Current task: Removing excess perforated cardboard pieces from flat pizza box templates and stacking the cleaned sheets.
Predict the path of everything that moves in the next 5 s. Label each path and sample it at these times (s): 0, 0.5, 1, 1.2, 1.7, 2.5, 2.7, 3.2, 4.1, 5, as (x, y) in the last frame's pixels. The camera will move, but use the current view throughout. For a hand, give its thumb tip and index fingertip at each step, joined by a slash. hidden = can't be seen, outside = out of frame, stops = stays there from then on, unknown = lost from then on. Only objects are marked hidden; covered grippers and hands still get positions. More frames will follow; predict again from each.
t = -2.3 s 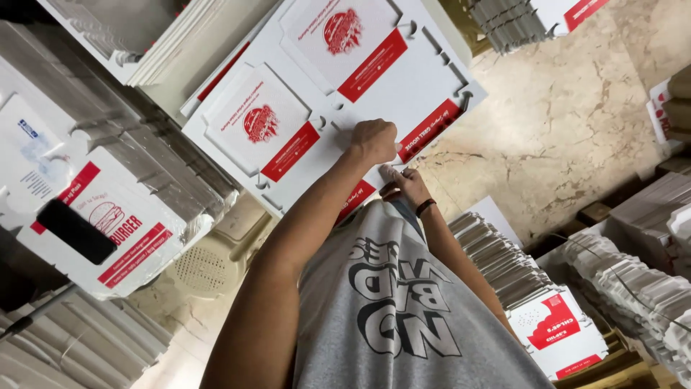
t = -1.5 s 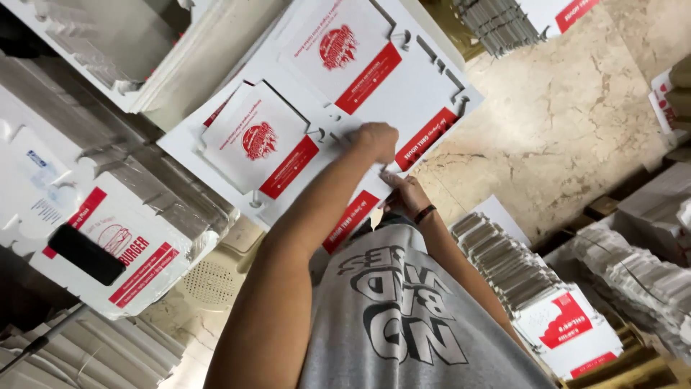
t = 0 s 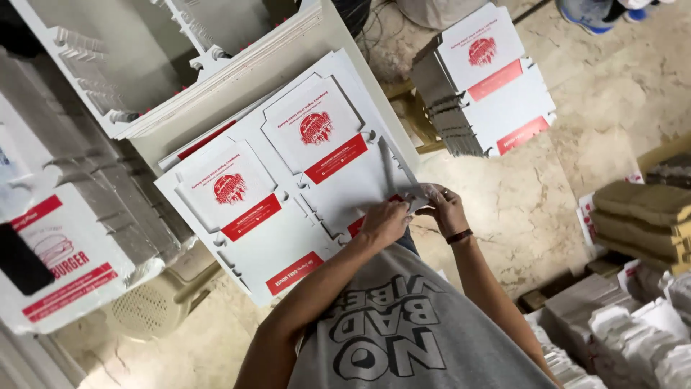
bunch of white and red die-cut box blanks: (338, 164) (338, 164) (338, 164) (338, 164) (338, 164) (338, 166) (345, 157) (343, 165) (357, 173) (485, 165)
white cardboard offcut frame with two openings: (296, 192) (295, 191) (301, 190) (302, 187) (306, 185) (300, 189) (298, 190) (297, 192) (296, 193) (309, 176)
left hand: (409, 219)/(406, 213) (409, 218)/(394, 220) (403, 234)/(397, 206) (400, 224)/(398, 214) (374, 246)/(374, 234) (323, 256)/(321, 253) (328, 259)/(322, 260) (337, 252)/(336, 251) (336, 276)/(338, 262) (409, 248)/(401, 211)
right hand: (428, 185)/(424, 188) (412, 179)/(400, 181) (427, 170)/(400, 179) (446, 183)/(442, 174) (413, 191)/(414, 189) (401, 185)/(413, 163) (397, 169)/(409, 155) (399, 172)/(411, 166) (413, 181)/(416, 177) (535, 204)/(549, 206)

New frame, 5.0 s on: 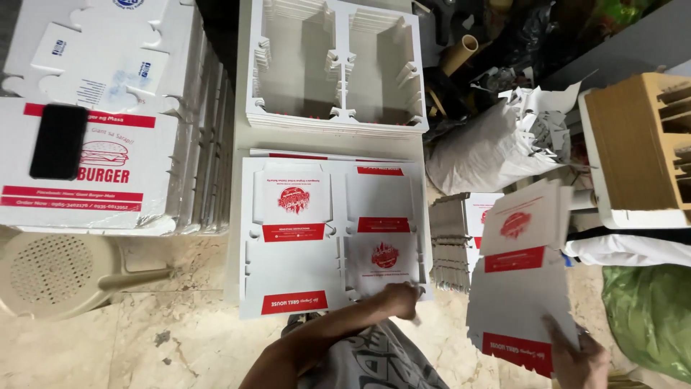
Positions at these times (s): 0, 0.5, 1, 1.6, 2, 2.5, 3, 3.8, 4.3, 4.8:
bunch of white and red die-cut box blanks: (523, 272) (397, 216) (416, 225) (495, 260) (490, 247) (481, 248) (493, 246) stops
left hand: (418, 326)/(417, 293) (357, 204)/(337, 164) (355, 204)/(367, 175) (480, 204)/(479, 184) (484, 207)/(486, 191) (474, 233)/(452, 226) (488, 202)/(479, 182) (450, 216)/(454, 192) (246, 310)/(235, 295) (253, 288)/(231, 255)
right hand: (544, 320)/(549, 328) (446, 257)/(443, 248) (469, 269)/(475, 254) (532, 296)/(537, 304) (507, 290)/(513, 300) (504, 247)/(507, 246) (527, 296)/(513, 307) (443, 321)/(430, 328) (346, 291)/(335, 302) (328, 288)/(322, 286)

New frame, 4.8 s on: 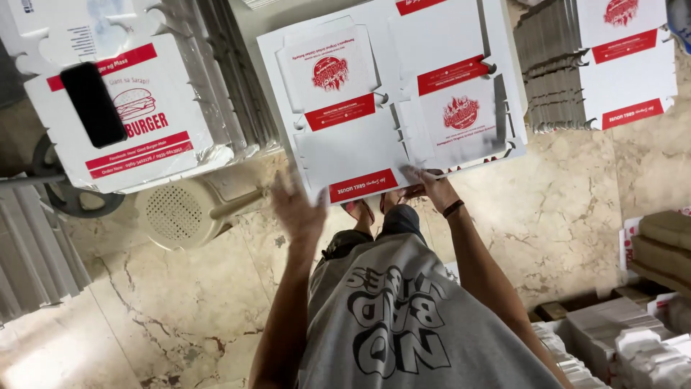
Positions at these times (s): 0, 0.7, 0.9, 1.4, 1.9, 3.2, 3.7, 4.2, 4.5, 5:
bunch of white and red die-cut box blanks: (341, 115) (345, 120) (355, 127) (357, 129) (356, 127) (355, 124) (358, 122) (358, 122) (356, 124) (356, 129)
left hand: (332, 190)/(298, 165) (401, 164)/(380, 129) (408, 171)/(388, 131) (400, 178)/(390, 132) (398, 176)/(390, 136) (342, 193)/(375, 182) (347, 189)/(373, 190) (338, 190)/(381, 175) (337, 191)/(378, 178) (339, 195)/(378, 183)
right hand: (409, 168)/(402, 168) (422, 171)/(420, 177) (424, 178)/(421, 189) (418, 179)/(426, 185) (414, 183)/(421, 186) (378, 202)/(374, 209) (348, 203)/(343, 222) (326, 209)/(324, 228) (332, 202)/(318, 218) (337, 204)/(323, 220)

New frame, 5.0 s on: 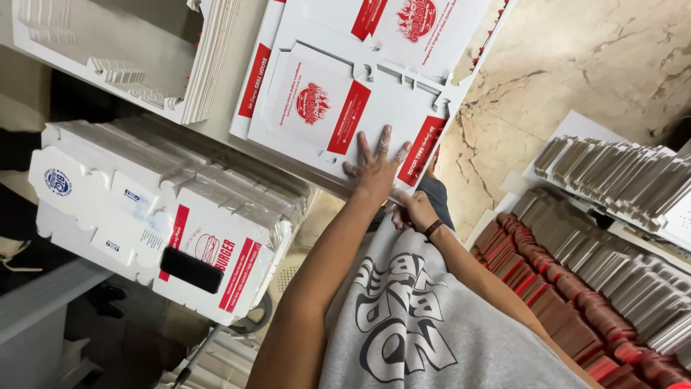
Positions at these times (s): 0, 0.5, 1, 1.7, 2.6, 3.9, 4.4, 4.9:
white cardboard offcut frame with two openings: (365, 61) (367, 57) (367, 58) (364, 63) (376, 61) outside outside outside
left hand: (386, 184)/(408, 145) (386, 181)/(408, 144) (389, 170)/(399, 136) (341, 158)/(304, 154) (329, 168)/(319, 147) (63, 76)/(62, 63) (104, 81)/(91, 63) (114, 81)/(102, 63)
right hand: (391, 192)/(392, 214) (392, 194)/(394, 216) (393, 201)/(393, 217) outside outside outside outside outside

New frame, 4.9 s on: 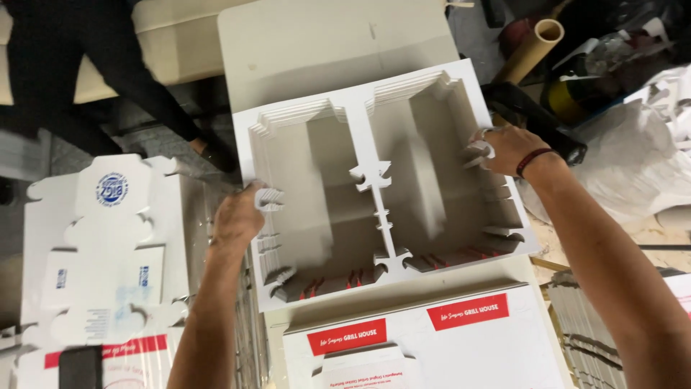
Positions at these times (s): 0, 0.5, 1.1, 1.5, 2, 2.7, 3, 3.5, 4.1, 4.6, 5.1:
bunch of white and red die-cut box blanks: (365, 371) (365, 371) outside outside outside outside outside outside outside stops
bunch of rectangular printed perforated cardboard sheets: (432, 362) (432, 362) (432, 362) (432, 362) (432, 362) (432, 362) (432, 362) (432, 362) outside (416, 387) outside
left hand: (255, 211)/(264, 187) (266, 218)/(246, 162) outside outside outside outside outside outside outside/(337, 388) outside outside
right hand: (479, 164)/(480, 141) (497, 167)/(495, 111) outside outside outside outside outside outside outside outside outside

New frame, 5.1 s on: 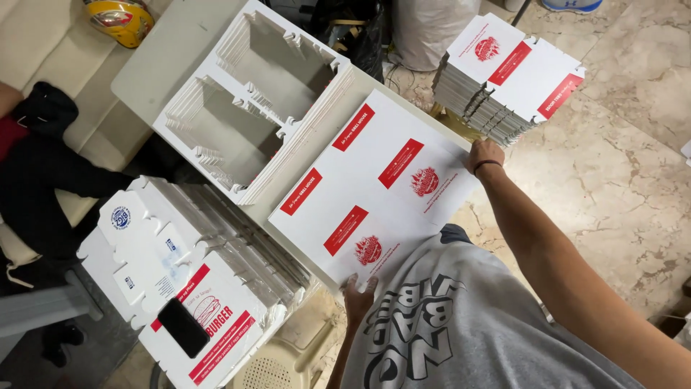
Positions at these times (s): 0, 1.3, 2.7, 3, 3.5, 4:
bunch of rectangular printed perforated cardboard sheets: (373, 192) (385, 205) (368, 189) (354, 191) (384, 213) (385, 212)
left hand: (374, 278)/(357, 276) (356, 301)/(349, 300) (221, 261)/(254, 267) (222, 314)/(241, 291) (372, 317)/(353, 315) (466, 220)/(443, 188)
right hand: (476, 153)/(477, 155) (479, 183)/(482, 186) (465, 36)/(464, 60) (490, 38)/(487, 55) (489, 191)/(489, 189) (482, 212)/(494, 216)

